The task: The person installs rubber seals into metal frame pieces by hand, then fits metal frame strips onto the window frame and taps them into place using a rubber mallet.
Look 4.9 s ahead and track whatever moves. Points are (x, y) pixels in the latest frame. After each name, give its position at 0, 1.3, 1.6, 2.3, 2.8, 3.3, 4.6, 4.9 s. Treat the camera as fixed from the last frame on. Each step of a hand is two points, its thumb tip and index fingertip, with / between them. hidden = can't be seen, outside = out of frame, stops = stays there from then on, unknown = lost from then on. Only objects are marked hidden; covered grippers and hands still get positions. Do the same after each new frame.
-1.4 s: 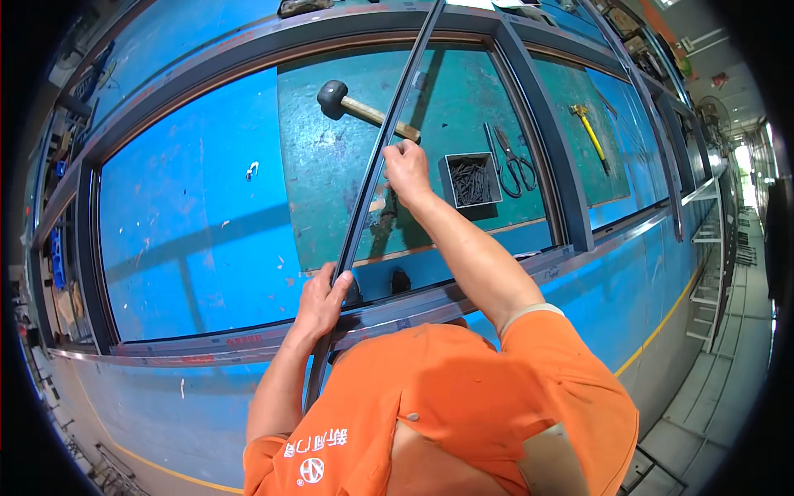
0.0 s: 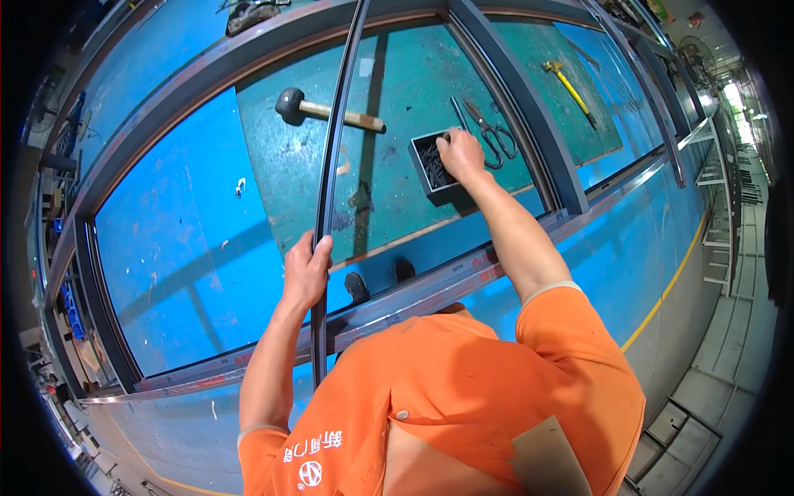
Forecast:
long dark metal frame strip: (330, 167) (332, 187) (335, 193) (335, 187) (333, 136) (255, 183) (232, 96) (236, 85)
left hand: (328, 241)/(324, 250) (325, 222)/(340, 247) (326, 215)/(339, 237) (321, 210)/(336, 237) (336, 242)/(330, 254) (194, 393)/(170, 385) (174, 125)/(187, 116) (170, 129)/(177, 126)
right hand: (438, 144)/(443, 145) (344, 249)/(349, 258) (350, 258)/(357, 266) (347, 255)/(358, 253) (331, 183)/(337, 185) outside (380, 42)/(372, 47) (338, 41)/(337, 43)

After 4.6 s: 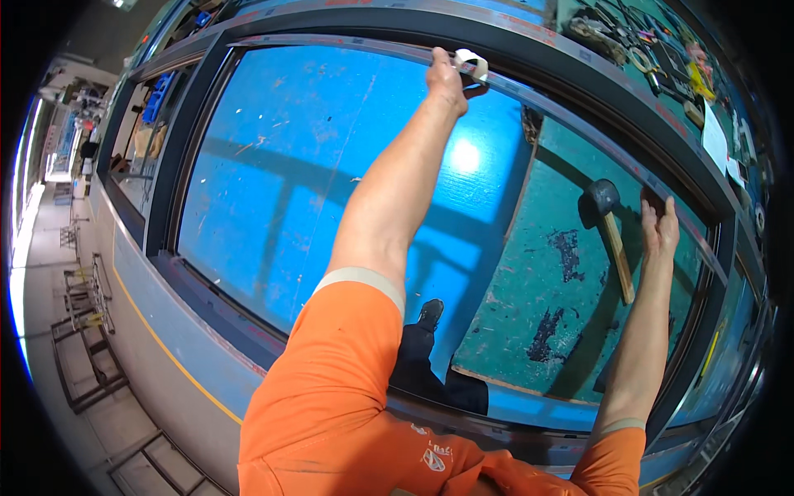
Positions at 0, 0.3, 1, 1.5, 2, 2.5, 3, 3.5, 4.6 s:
long dark metal frame strip: (521, 94) (529, 86) (526, 68) (478, 52) (477, 57) (484, 59) (494, 62) stops
rubber mallet with wooden handle: (610, 229) (610, 229) (610, 229) (595, 216) (568, 170) (551, 164) (561, 250) (563, 247) (568, 261)
left hand: (419, 47)/(440, 51) (399, 42)/(406, 45) (395, 38)/(406, 39) (401, 34)/(418, 35) (405, 37)/(428, 42) (410, 38)/(431, 46) (467, 58)/(453, 63) (460, 102)/(448, 110) (312, 331)/(307, 315)
right hand: (664, 190)/(653, 183) (643, 154)/(637, 150) (633, 130)/(629, 128) (597, 236)/(608, 237) (576, 179)/(587, 170) (554, 172)/(570, 164) (550, 274)/(564, 265) (550, 273)/(564, 266) (620, 336)/(624, 329)

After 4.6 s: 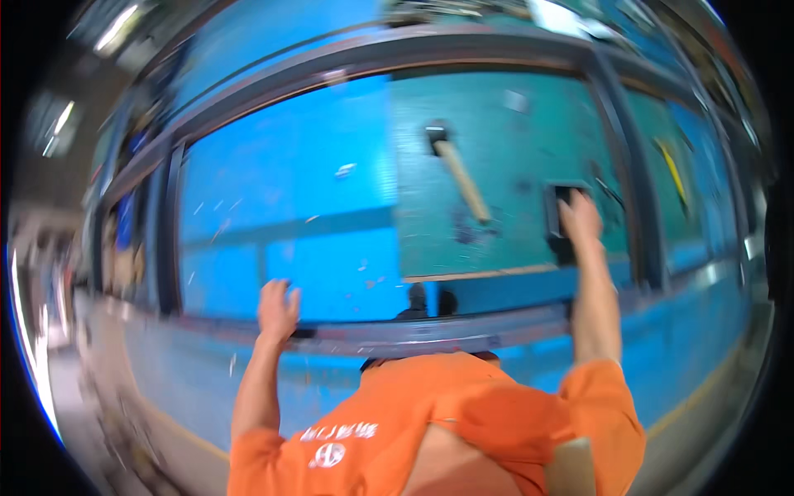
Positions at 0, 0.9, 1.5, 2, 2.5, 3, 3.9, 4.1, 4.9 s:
left hand: (294, 294)/(288, 283) (207, 336)/(200, 330) (165, 272)/(158, 261) (170, 268)/(161, 253) (172, 272)/(164, 255) (175, 277)/(164, 258) (174, 277)/(164, 258) (173, 274)/(163, 256) (170, 257)/(163, 244)
right hand: (558, 203)/(562, 198) (374, 202)/(379, 196) (210, 175)/(221, 178) (198, 154)/(208, 154) (201, 157)/(208, 161) (208, 142)/(215, 147) (214, 137)/(220, 143) (205, 146)/(210, 154) (197, 272)/(208, 280)

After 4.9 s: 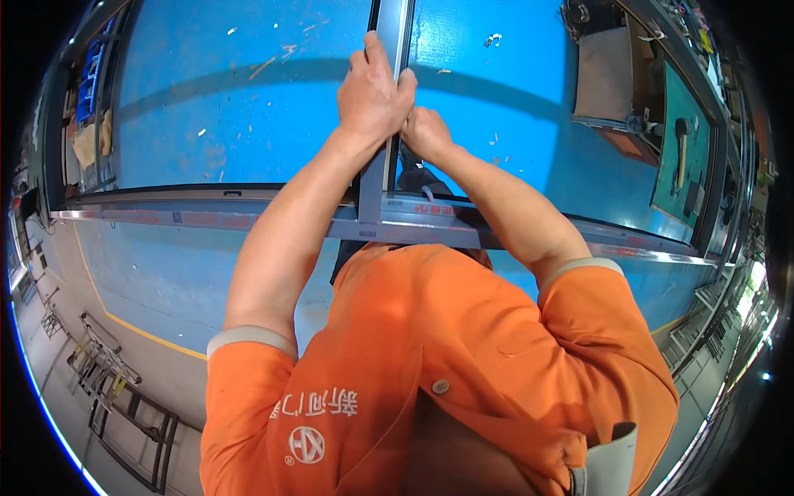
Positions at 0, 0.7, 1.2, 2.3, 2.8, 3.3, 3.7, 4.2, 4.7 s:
left hand: (405, 67)/(368, 33) (405, 90)/(365, 50) (405, 102)/(367, 55) (378, 56)/(354, 24) (553, 154)/(561, 134) (655, 224)/(662, 217) (685, 253)/(689, 252) (695, 251)/(700, 251) (708, 251)/(712, 252)
right hand: (396, 109)/(404, 125) outside outside (511, 204)/(516, 190) (593, 290)/(597, 281) (604, 310)/(601, 309) (569, 329)/(563, 331) (652, 294)/(648, 297) (707, 273)/(707, 273)

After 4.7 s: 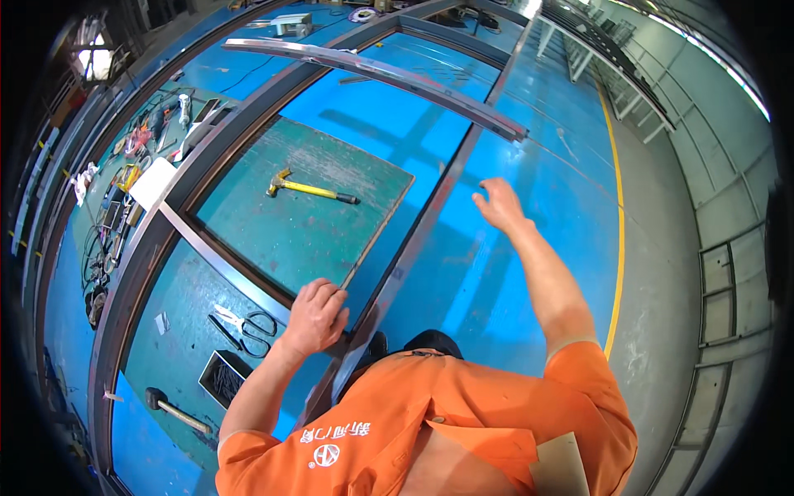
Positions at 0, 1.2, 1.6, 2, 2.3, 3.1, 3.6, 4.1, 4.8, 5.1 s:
long dark metal frame strip: (385, 76) (363, 66) (362, 71) (215, 164) (159, 279) (211, 444) (210, 404) (225, 390) (234, 390) (235, 395)
left hand: (343, 311)/(345, 293) (422, 220)/(416, 210) (397, 202)/(388, 192) (148, 127)/(168, 119) (211, 276)/(209, 281) outside (245, 473)/(253, 481) (245, 485)/(251, 493) stops
right hand: (477, 199)/(481, 189) (476, 117)/(480, 114) (473, 143)/(467, 144) (419, 182)/(409, 179) (322, 192)/(318, 173) (228, 372)/(225, 369) (227, 368)/(226, 363) (211, 257)/(212, 253) (214, 250)/(217, 254) (213, 248)/(217, 251)

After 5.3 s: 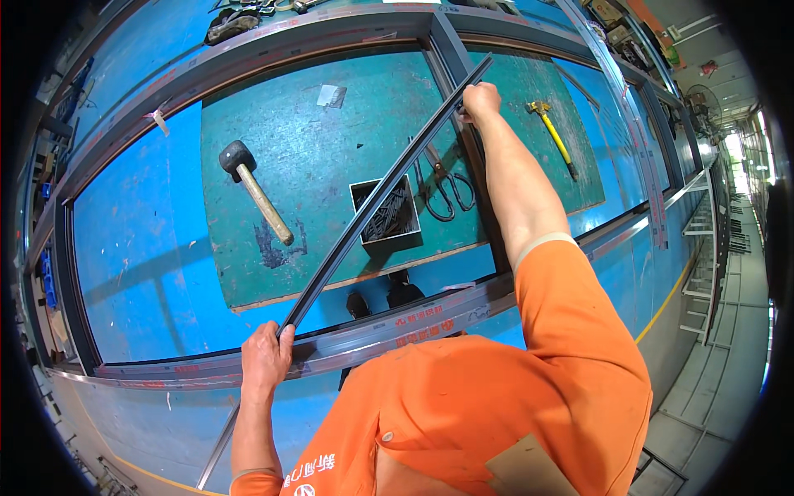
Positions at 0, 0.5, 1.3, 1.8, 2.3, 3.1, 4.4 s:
long dark metal frame strip: (352, 231) (344, 230) (301, 166) (298, 243) (301, 248) (289, 238) (320, 215)
left hand: (287, 329)/(278, 343) (286, 324)/(276, 340) (302, 169)/(292, 182) (302, 330)/(280, 313) (301, 336)/(281, 321) (280, 314)/(279, 319) (321, 293)/(331, 304)
right hand: (467, 90)/(465, 97) (423, 141)/(425, 139) (372, 209)/(371, 211) (310, 189)/(311, 196) (316, 191)/(326, 194) (353, 199)/(362, 200) (335, 258)/(337, 262)

